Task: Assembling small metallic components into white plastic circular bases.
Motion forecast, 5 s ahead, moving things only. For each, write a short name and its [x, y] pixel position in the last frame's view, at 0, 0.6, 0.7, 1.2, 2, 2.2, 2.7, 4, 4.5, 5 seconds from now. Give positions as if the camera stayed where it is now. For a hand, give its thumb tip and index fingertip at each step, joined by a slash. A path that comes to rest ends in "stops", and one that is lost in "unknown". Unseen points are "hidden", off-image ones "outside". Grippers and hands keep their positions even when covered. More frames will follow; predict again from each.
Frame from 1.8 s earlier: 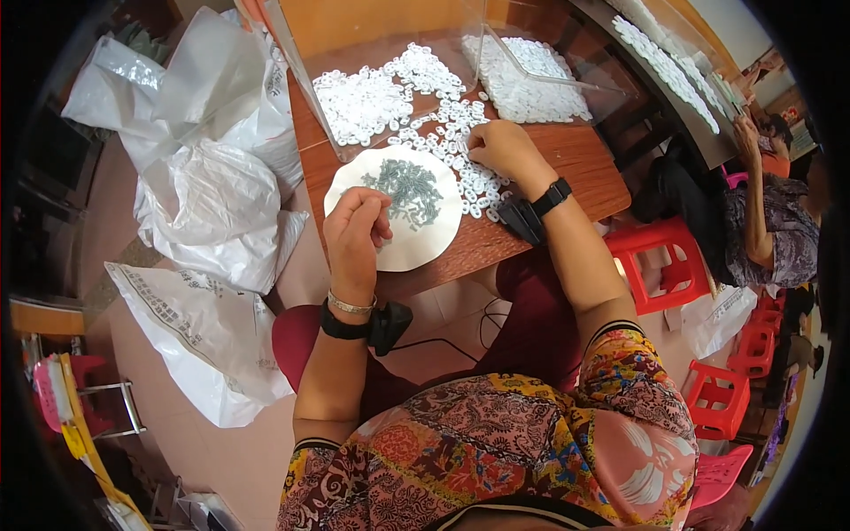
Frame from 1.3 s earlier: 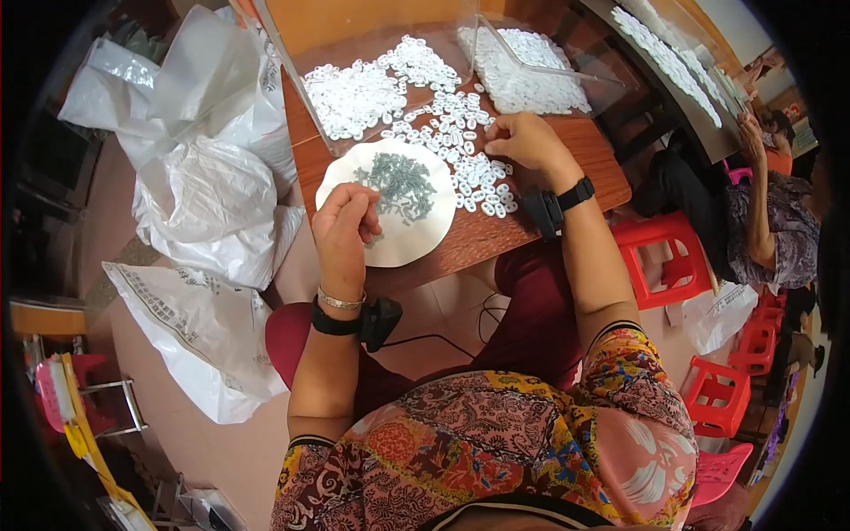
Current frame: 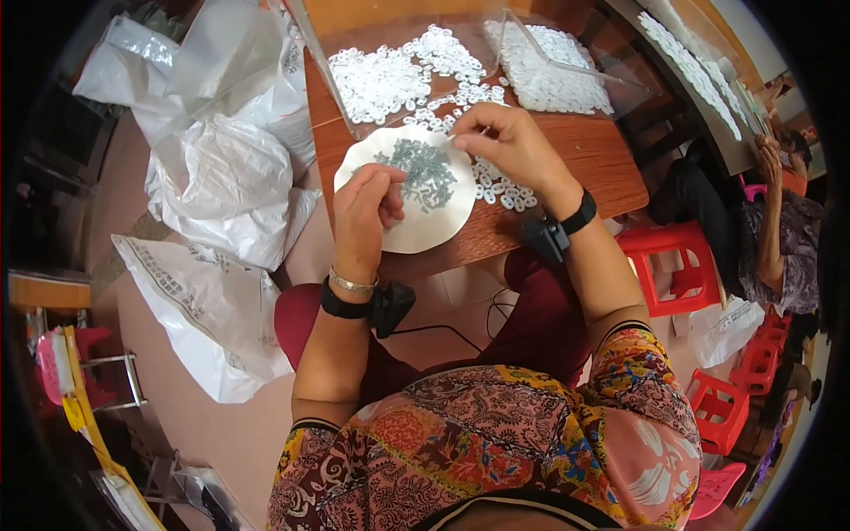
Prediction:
white plastic base: [450, 141] [409, 185] [409, 184] [405, 184] [368, 168] [381, 170] [413, 178] [424, 186] [404, 177] [406, 179]
small metal component: hidden hidden hidden hidden [412, 169] [413, 169] [421, 173] [423, 183] hidden hidden
left hand: [383, 173]/[402, 181] [398, 181]/[410, 192] [398, 181]/[409, 193] [396, 182]/[400, 196] [362, 167]/[369, 180] [373, 169]/[381, 181] [411, 182]/[415, 193] [422, 194]/[418, 200] [399, 178]/[402, 190] [402, 180]/[408, 192]
right hand: [458, 145]/[459, 139] [422, 191]/[415, 177] [422, 190]/[415, 177] [412, 188]/[406, 176] [421, 170]/[421, 167] [421, 169]/[420, 167] [429, 175]/[429, 173] [427, 184]/[438, 184] [500, 127]/[496, 120] [488, 136]/[485, 127]

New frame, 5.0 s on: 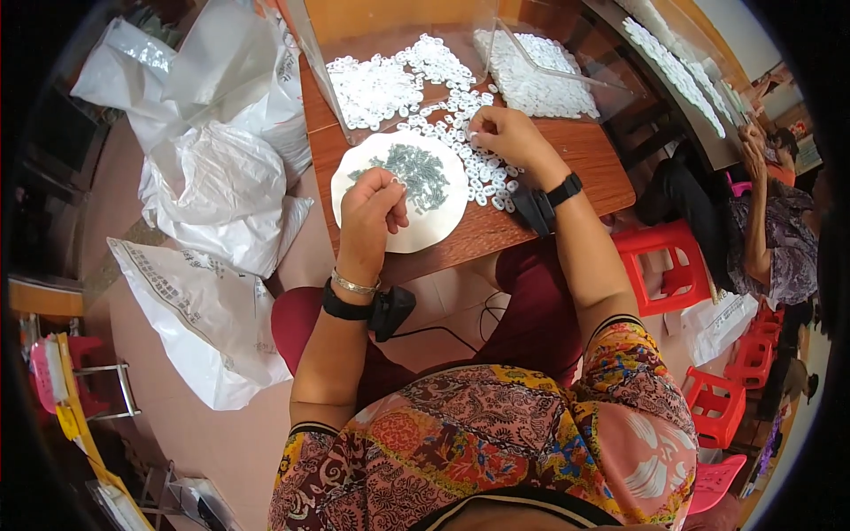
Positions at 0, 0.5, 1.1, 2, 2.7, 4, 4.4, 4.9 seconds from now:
white plastic base: [473, 137] [416, 183] [421, 162] [418, 170] [413, 176] [413, 187] [410, 191] hidden
left hand: [395, 183]/[400, 195] [394, 179]/[406, 185] [406, 186]/[411, 197] [410, 189]/[413, 201] [410, 190]/[412, 203] [397, 182]/[414, 198] [393, 187]/[411, 205] [363, 175]/[377, 182]
right hand: [476, 141]/[473, 133] [426, 192]/[413, 179] [429, 158]/[420, 156] [427, 168]/[417, 163] [422, 176]/[415, 171] [411, 197]/[404, 179] [411, 198]/[406, 187] [579, 28]/[577, 12]

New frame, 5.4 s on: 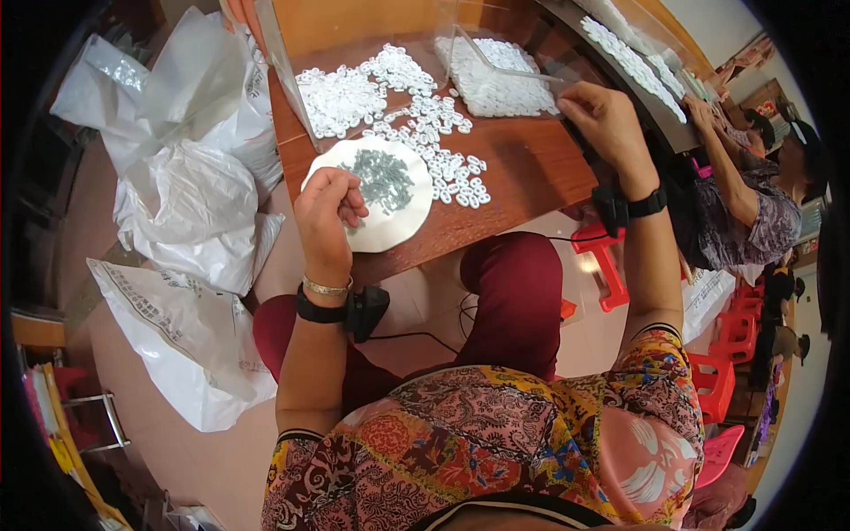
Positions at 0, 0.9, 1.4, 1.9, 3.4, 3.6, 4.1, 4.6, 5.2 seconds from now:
white plastic base: hidden hidden [458, 157] [453, 158] [332, 188] [300, 185] [300, 183] [327, 183] [363, 199]
left hand: [338, 176]/[354, 184] [329, 193]/[343, 201] [353, 184]/[366, 190] [371, 186]/[385, 193] [332, 189]/[342, 209] [302, 186]/[314, 198] [301, 184]/[312, 190] [328, 187]/[338, 198] [367, 206]/[367, 215]
right hand: [569, 104]/[571, 99] [474, 172]/[477, 163] [464, 162]/[469, 157] [450, 160]/[452, 158] [397, 183]/[395, 177] [394, 213]/[392, 207] [388, 209]/[388, 209] [388, 184]/[401, 186] [391, 172]/[404, 189]

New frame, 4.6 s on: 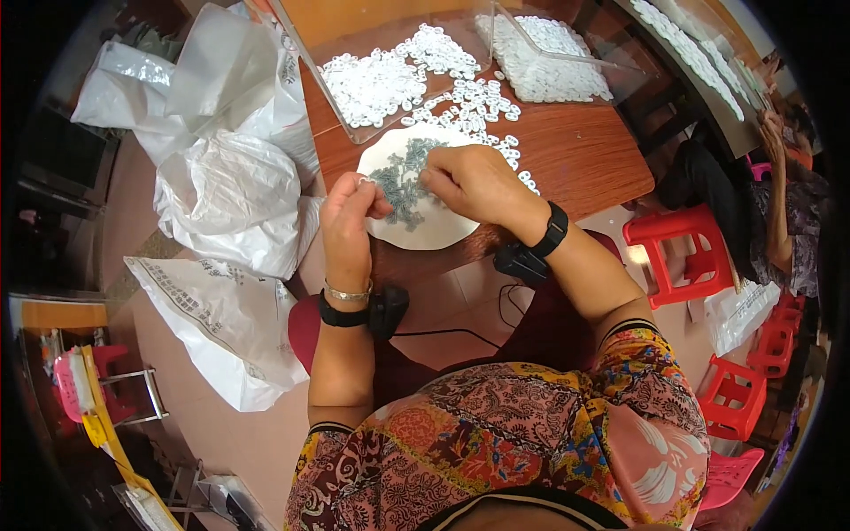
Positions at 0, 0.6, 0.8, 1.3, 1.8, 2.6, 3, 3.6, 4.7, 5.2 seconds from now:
white plastic base: [364, 179] [403, 194] [409, 190] [429, 204] [415, 195] [429, 192] stops
small metal component: [421, 177] [428, 168] [427, 176] [426, 192] [426, 191] [431, 187] [436, 183] [434, 185] stops
left hand: [364, 183]/[376, 195] [407, 203]/[409, 211] [413, 198]/[414, 206] [428, 211]/[428, 211] [417, 202]/[419, 211] [430, 197]/[438, 214] [431, 196]/[437, 212] [431, 200]/[430, 217] stops
right hand: [430, 178]/[445, 180] [433, 166]/[448, 183] [428, 170]/[441, 190] [429, 193]/[439, 205] [434, 190]/[435, 193] [437, 185]/[437, 190] [442, 182]/[444, 184] [439, 184]/[444, 189] stops

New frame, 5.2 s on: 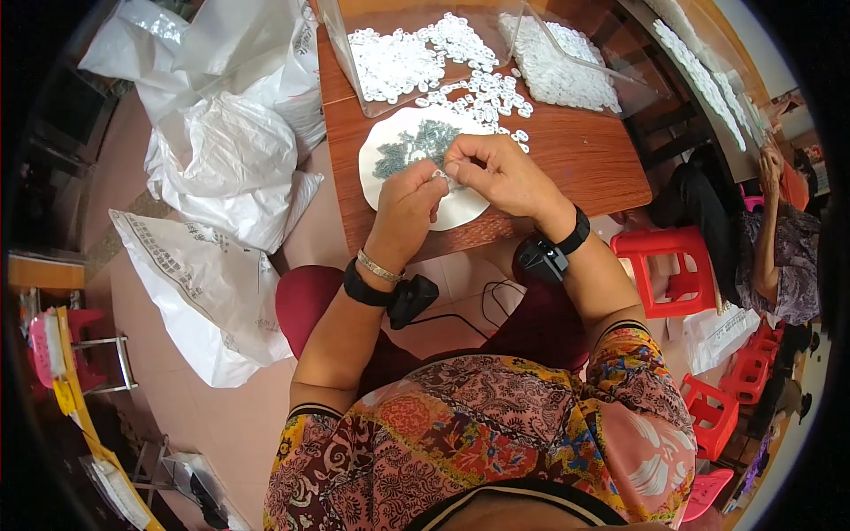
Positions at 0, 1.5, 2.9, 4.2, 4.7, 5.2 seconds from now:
white plastic base: hidden hidden [510, 130] [453, 155] [448, 156] [446, 157]
left hand: [442, 181]/[437, 199] [445, 185]/[440, 204] [426, 180]/[430, 197] [434, 161]/[451, 171] stops
right hand: [451, 170]/[458, 174] [452, 173]/[459, 175] [521, 132]/[523, 127] [460, 162]/[447, 146] stops

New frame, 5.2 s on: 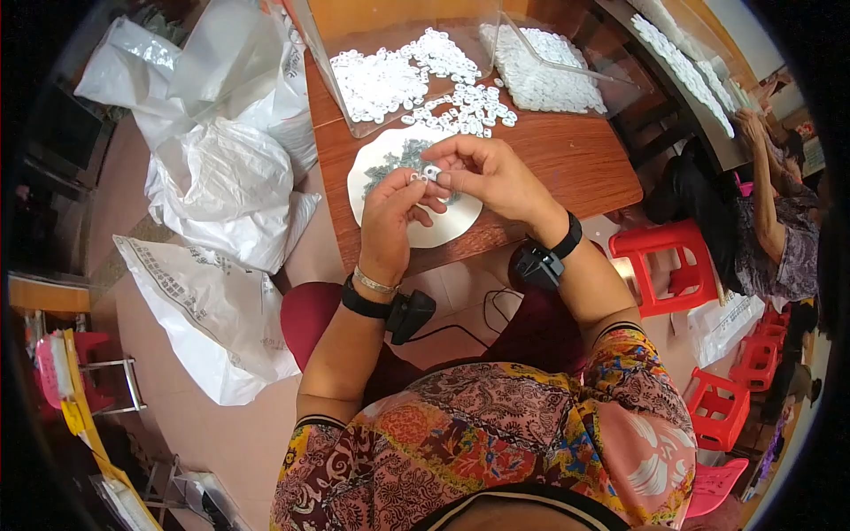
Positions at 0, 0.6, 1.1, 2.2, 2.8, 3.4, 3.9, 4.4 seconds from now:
left hand: [416, 179]/[433, 187] [421, 186]/[429, 201] [429, 191]/[430, 208] [430, 193]/[433, 209] [430, 193]/[431, 213] [419, 186]/[432, 205] [413, 181]/[434, 194] [407, 180]/[430, 191]
right hand: [442, 177]/[425, 163] [445, 174]/[430, 164] [442, 174]/[432, 161] [445, 177]/[435, 165] [441, 188]/[430, 176] [439, 200]/[431, 177] [432, 199]/[424, 173] [428, 196]/[420, 179]

